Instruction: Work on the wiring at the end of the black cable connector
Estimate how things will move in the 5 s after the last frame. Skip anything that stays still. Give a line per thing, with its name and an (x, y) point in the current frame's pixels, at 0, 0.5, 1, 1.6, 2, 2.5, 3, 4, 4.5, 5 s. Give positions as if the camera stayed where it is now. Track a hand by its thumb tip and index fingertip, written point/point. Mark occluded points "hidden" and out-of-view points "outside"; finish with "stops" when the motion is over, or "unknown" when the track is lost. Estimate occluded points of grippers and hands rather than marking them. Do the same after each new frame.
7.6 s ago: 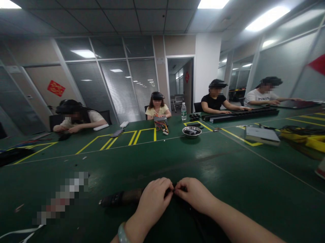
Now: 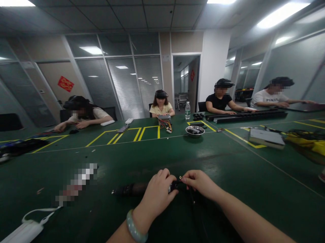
left hand: (176, 192)/(176, 182) (174, 191)/(176, 185) (169, 190)/(171, 186) stops
right hand: (182, 180)/(182, 183) (184, 190)/(183, 191) (181, 189)/(181, 191) (183, 191)/(181, 192) (180, 190)/(179, 190) stops

